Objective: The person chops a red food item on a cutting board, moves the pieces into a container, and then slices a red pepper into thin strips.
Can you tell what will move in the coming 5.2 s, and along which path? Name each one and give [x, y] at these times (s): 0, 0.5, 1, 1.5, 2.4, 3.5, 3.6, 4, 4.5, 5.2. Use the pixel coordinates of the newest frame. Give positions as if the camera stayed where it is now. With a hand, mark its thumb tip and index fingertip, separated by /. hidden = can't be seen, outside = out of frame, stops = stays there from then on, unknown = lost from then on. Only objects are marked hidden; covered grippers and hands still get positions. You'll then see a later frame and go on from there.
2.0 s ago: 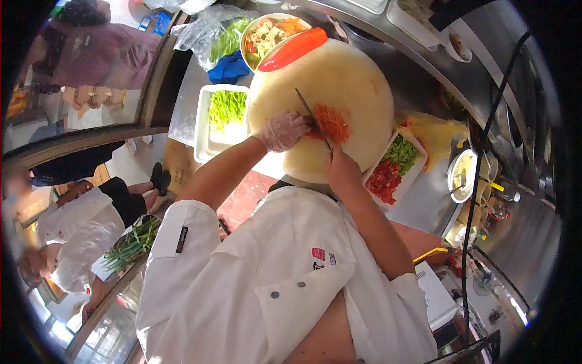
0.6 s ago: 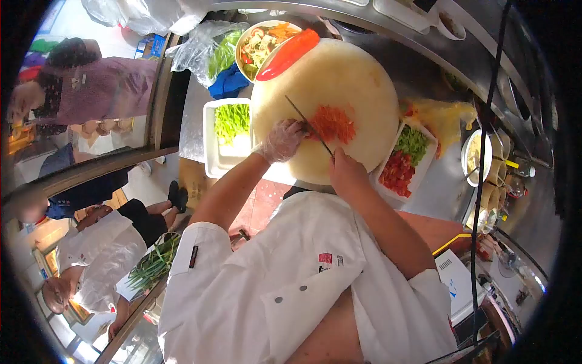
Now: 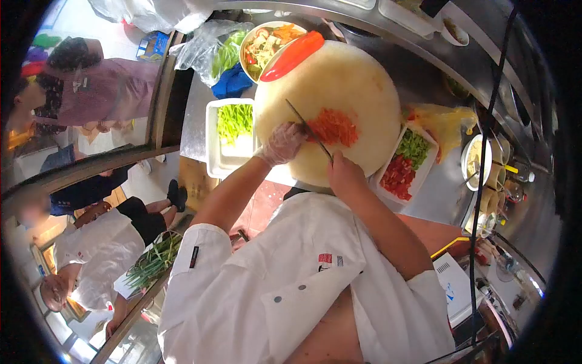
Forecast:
cleaver: [309, 130] [305, 129] [299, 126] [293, 128] [288, 133] [284, 140] [282, 139] [281, 141] [288, 141] [297, 139]
pile of red pepper strips: [332, 128] [330, 127] [328, 127] [325, 128] [323, 128] [320, 129] [320, 128] [320, 129] [327, 128] [327, 128]
left hand: [301, 141]/[308, 135] [299, 141]/[304, 135] [293, 141]/[299, 136] [290, 142]/[294, 136] [283, 144]/[287, 138] [277, 146]/[278, 138] [278, 147]/[278, 140] [273, 147]/[274, 139] [277, 148]/[279, 141] [313, 164]/[317, 154]
right hand: [330, 161]/[337, 161] [326, 161]/[332, 160] [321, 160]/[329, 158] [318, 158]/[325, 155] [314, 163]/[322, 162] [312, 166]/[319, 166] [311, 166]/[318, 166] [309, 169]/[316, 168] [312, 168]/[320, 168] [320, 185]/[325, 163]

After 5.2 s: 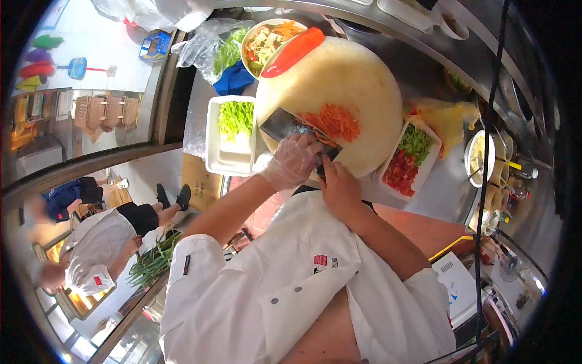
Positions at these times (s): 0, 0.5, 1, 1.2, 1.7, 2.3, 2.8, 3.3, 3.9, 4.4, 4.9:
cleaver: [298, 134] [321, 153] [310, 152] [358, 148] [361, 126] [380, 141] [340, 126] [274, 130] [332, 128] [371, 162] [376, 173]
pile of red pepper strips: [331, 123] [331, 123] [331, 123] [331, 123] [339, 123] [326, 123] [330, 121] [268, 128] [233, 146] stops
long red pepper: [294, 52] [294, 52] [294, 52] [294, 52] [294, 52] [294, 52] [294, 52] [294, 52] [294, 52] [298, 48] [328, 137]
left hand: [314, 159]/[318, 148] [304, 130]/[308, 130] [292, 107]/[299, 101] [291, 117]/[286, 102] [338, 142]/[323, 103] [343, 140]/[318, 106] [344, 129]/[335, 109] [277, 131]/[266, 120] [216, 135]/[220, 134] [292, 66]/[287, 47] [318, 138]/[326, 119]
right hand: [322, 179]/[327, 158] [328, 185]/[334, 165] [328, 185]/[335, 171] [367, 189]/[374, 176] [361, 163]/[369, 156] [383, 171]/[380, 175] [338, 159]/[341, 163] [288, 168]/[292, 170] [345, 163]/[350, 167] [375, 194]/[378, 197] [380, 200]/[381, 205]

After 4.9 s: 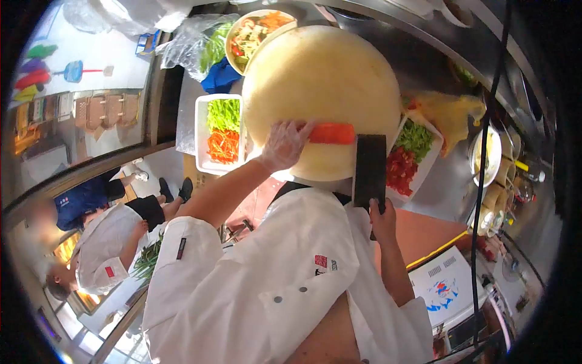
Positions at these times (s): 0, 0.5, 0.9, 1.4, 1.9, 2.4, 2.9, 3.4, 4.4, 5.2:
cleaver: [370, 171] [373, 158] [372, 153] [371, 146] [369, 158] [366, 146] [346, 149] [316, 145] [293, 122] [350, 162]
long red pepper: [318, 133] [323, 132] [323, 135] [324, 134] [324, 135] [324, 132] [321, 134] [321, 133] [315, 138] [295, 93]
left hand: [304, 137]/[313, 116] [320, 147]/[321, 116] [319, 151]/[321, 121] [319, 153]/[322, 124] [318, 156]/[324, 131] [318, 156]/[323, 130] [317, 155]/[318, 124] [317, 152]/[316, 120] [287, 160]/[281, 134] [263, 93]/[254, 87]
right hand: [373, 201]/[375, 205] [368, 187]/[370, 189] [368, 181]/[371, 185] [368, 173]/[371, 175] [366, 184]/[370, 184] [362, 171]/[366, 173] [344, 172]/[350, 175] [319, 172]/[325, 171] [285, 164]/[299, 164] [363, 202]/[368, 193]

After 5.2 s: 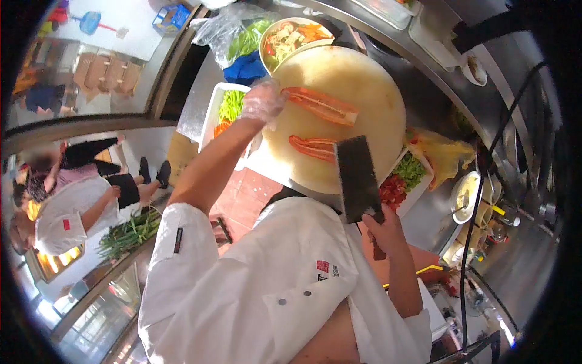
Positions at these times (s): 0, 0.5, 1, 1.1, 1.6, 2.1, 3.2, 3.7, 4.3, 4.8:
cleaver: [357, 178] [393, 169] [389, 168] [390, 170] [388, 168] [388, 160] [391, 157] [387, 160] [387, 173] [385, 175]
red pepper half: [316, 148] [316, 148] [316, 148] [316, 148] [316, 148] [316, 148] [316, 148] [327, 147] stops
left hand: [289, 97]/[281, 89] [352, 125]/[351, 110] [347, 118]/[342, 110] [345, 113]/[340, 107] [345, 126]/[338, 119] [344, 119]/[339, 114] [312, 118]/[311, 111] [360, 165]/[363, 147] [355, 144]/[351, 139] [293, 64]/[282, 47]
right hand: [364, 216]/[367, 209] [389, 201]/[396, 192] [390, 199]/[395, 186] [392, 202]/[400, 187] [388, 200]/[394, 194] [385, 191]/[391, 186] [387, 187]/[397, 179] [385, 190]/[392, 184] [386, 206]/[393, 202] [382, 205]/[389, 200]

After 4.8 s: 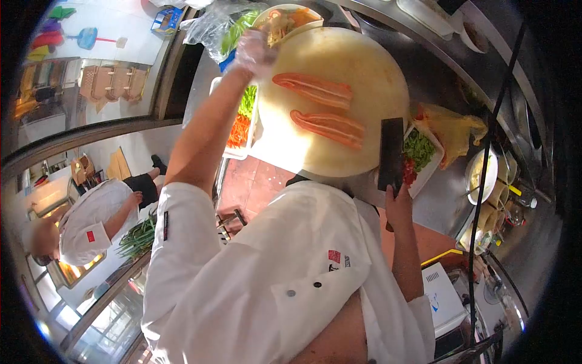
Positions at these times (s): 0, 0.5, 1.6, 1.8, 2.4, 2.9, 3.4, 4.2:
cleaver: [391, 155] [391, 155] [389, 134] [379, 124] [381, 129] [381, 131] [363, 117] [359, 123]
long red pepper: [313, 89] [313, 89] [330, 117] [330, 116] [330, 118] [326, 119] [329, 122] [322, 126]
red pepper half: [327, 127] [331, 124] [338, 131] [339, 133] hidden hidden hidden hidden
left hand: [282, 50]/[269, 35] [322, 131]/[330, 121] [330, 126]/[328, 109] [330, 130]/[330, 108] [319, 126]/[335, 108] [316, 129]/[332, 121] [327, 136]/[334, 126] [340, 128]/[349, 119]
right hand: [390, 186]/[397, 181] [390, 187]/[398, 182] [388, 172]/[395, 166] [378, 163]/[386, 158] [374, 167]/[384, 157] [377, 166]/[384, 162] [364, 156]/[373, 150] [375, 161]/[384, 163]

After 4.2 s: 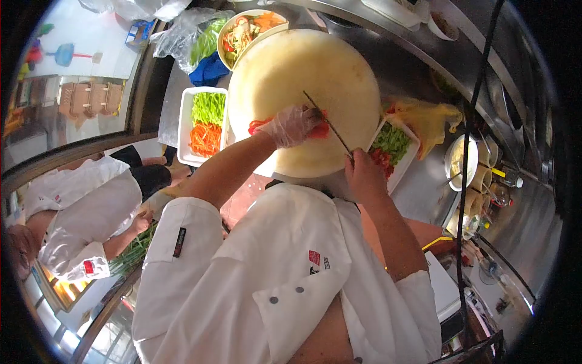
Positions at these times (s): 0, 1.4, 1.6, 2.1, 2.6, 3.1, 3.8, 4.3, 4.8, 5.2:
cleaver: [327, 122] [321, 116] [320, 118] [318, 119] [317, 123] [312, 124] [307, 125] [302, 124] [297, 122] [295, 124]
left hand: [310, 129]/[318, 119] [309, 133]/[313, 125] [308, 133]/[314, 124] [304, 133]/[312, 124] [300, 133]/[308, 124] [297, 134]/[308, 123] [292, 136]/[302, 126] [289, 136]/[298, 126] [286, 135]/[295, 129] [282, 135]/[292, 127]
right hand: [346, 158]/[357, 159] [339, 152]/[346, 152] [339, 154]/[345, 154] [338, 156]/[344, 154] [334, 157]/[342, 158] [331, 159]/[338, 159] [326, 158]/[332, 158] [321, 158]/[328, 159] [316, 160]/[324, 159] [314, 160]/[322, 160]

